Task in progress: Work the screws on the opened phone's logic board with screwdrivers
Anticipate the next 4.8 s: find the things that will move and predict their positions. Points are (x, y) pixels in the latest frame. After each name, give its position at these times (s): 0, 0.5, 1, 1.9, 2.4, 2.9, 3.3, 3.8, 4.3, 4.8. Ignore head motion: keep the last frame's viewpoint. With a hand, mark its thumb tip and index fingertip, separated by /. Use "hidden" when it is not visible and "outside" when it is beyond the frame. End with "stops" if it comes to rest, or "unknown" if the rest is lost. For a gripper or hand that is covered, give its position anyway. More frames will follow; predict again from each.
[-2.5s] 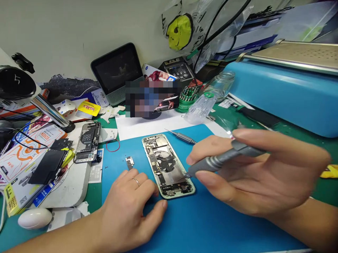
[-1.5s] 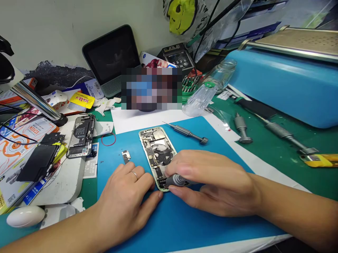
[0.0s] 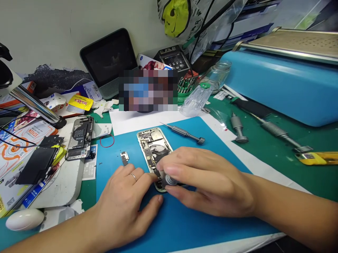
grey precision screwdriver: (169, 179) (169, 182) (173, 174) (176, 175) (202, 149) (200, 138) (197, 136) (178, 156) (173, 163) (175, 162)
left hand: (158, 195)/(156, 193) (159, 195)/(156, 195) (159, 195)/(161, 187) (157, 187)/(157, 193) (152, 186)/(152, 193) (148, 180)/(149, 187) (147, 185)/(150, 183) (154, 191)/(158, 188) (156, 194)/(165, 183) (158, 197)/(166, 184)
right hand: (172, 184)/(160, 180) (171, 187)/(161, 183) (172, 181)/(164, 162) (174, 185)/(175, 157) (188, 156)/(198, 122) (185, 145)/(210, 114) (185, 142)/(204, 112) (171, 163)/(172, 139) (169, 168)/(166, 150) (171, 168)/(170, 148)

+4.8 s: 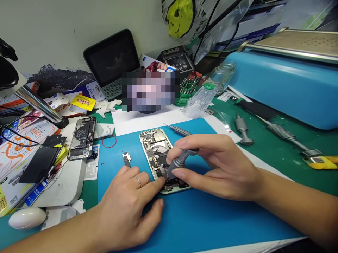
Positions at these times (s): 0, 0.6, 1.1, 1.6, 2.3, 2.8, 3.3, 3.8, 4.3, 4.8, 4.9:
grey precision screwdriver: (178, 163) (182, 161) (184, 160) (186, 165) (182, 165) (180, 167) (183, 166) (180, 169) (182, 169) (186, 174) (188, 177)
left hand: (160, 198)/(168, 185) (161, 200)/(169, 182) (161, 198)/(169, 181) (156, 187)/(158, 194) (158, 198)/(165, 180) (165, 211)/(171, 188) (168, 212)/(171, 180) (170, 213)/(169, 192) (167, 207)/(171, 184) (158, 185)/(162, 190) (158, 185)/(161, 191)
right hand: (174, 169)/(174, 149) (177, 168)/(182, 143) (179, 167)/(186, 142) (177, 174)/(191, 154) (175, 171)/(177, 154) (176, 172)/(171, 166) (178, 175)/(178, 159) (177, 175)/(172, 165) (178, 177)/(179, 161) (179, 183)/(186, 164) (180, 183)/(188, 171)

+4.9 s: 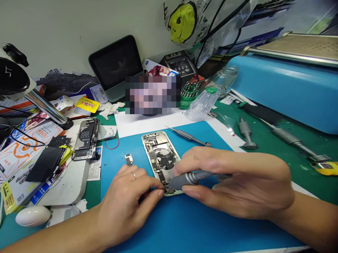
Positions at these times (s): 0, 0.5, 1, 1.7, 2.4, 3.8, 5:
grey precision screwdriver: hidden (199, 138) (191, 141) (179, 138) stops
dark grey precision screwdriver: (187, 136) (187, 136) (187, 136) (192, 130) hidden hidden (179, 167)
left hand: (160, 187)/(164, 193) (147, 177)/(149, 181) (148, 176)/(150, 180) (147, 177)/(151, 180) (142, 176)/(147, 174) (144, 179)/(152, 177) (136, 178)/(141, 181)
right hand: (182, 184)/(190, 173) (185, 134)/(177, 129) (175, 137)/(167, 131) (181, 132)/(178, 132) (187, 134)/(193, 101) (244, 117)/(239, 94) (165, 176)/(164, 170)

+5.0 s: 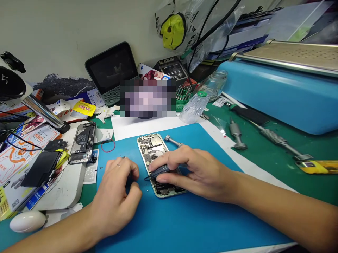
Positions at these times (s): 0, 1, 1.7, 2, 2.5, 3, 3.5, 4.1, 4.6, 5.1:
dark grey precision screwdriver: (165, 169) (165, 164) (169, 163) (169, 162) (170, 159) (169, 159) (167, 159) (204, 148) (191, 141) (199, 138)
left hand: (131, 180)/(136, 183) (134, 180)/(139, 182) (136, 171)/(145, 172) (135, 171)/(145, 171) (147, 178)/(150, 179) (147, 178)/(150, 184) (145, 178)/(146, 184) (148, 184)/(144, 169) (137, 171)/(133, 158) (132, 167)/(126, 154)
right hand: (158, 178)/(157, 172) (160, 170)/(161, 163) (163, 170)/(170, 162) (161, 169)/(169, 160) (166, 166)/(181, 157) (163, 166)/(177, 156) (162, 169)/(166, 154) (196, 148)/(200, 121) (181, 138)/(179, 127) (181, 143)/(184, 126)

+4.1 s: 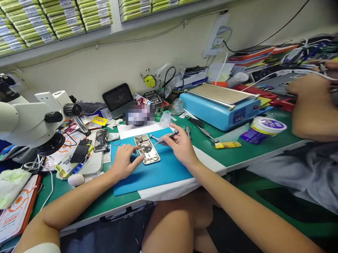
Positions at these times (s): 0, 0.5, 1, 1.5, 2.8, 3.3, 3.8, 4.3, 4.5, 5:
dark grey precision screwdriver: (168, 137) (165, 136) (166, 133) (167, 134) (163, 142) (152, 141) (155, 144) stops
left hand: (143, 156)/(140, 151) (137, 154)/(134, 148) (134, 152)/(130, 146) (132, 152)/(128, 145) (151, 175)/(152, 169) (151, 174)/(153, 165) stops
right hand: (163, 136)/(167, 125) (159, 134)/(159, 129) (157, 135)/(159, 128) (158, 136)/(160, 129) (159, 146)/(158, 133) (150, 147)/(147, 134) (153, 148)/(151, 136) (153, 149)/(151, 138) stops

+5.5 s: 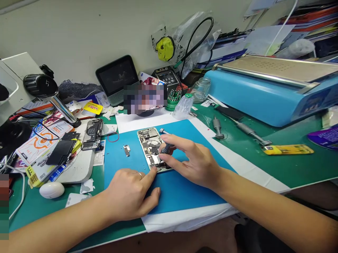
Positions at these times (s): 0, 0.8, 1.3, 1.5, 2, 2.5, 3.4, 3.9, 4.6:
dark grey precision screwdriver: (166, 149) (163, 153) (164, 151) (163, 151) (162, 154) (162, 153) (163, 157) (172, 222) (160, 138)
right hand: (161, 156)/(161, 136) (166, 154)/(156, 141) (168, 151)/(156, 139) (171, 149)/(157, 139) (165, 152)/(154, 141) (164, 153)/(154, 140) (163, 161)/(154, 152) (170, 210)/(145, 194) (149, 148)/(153, 128)

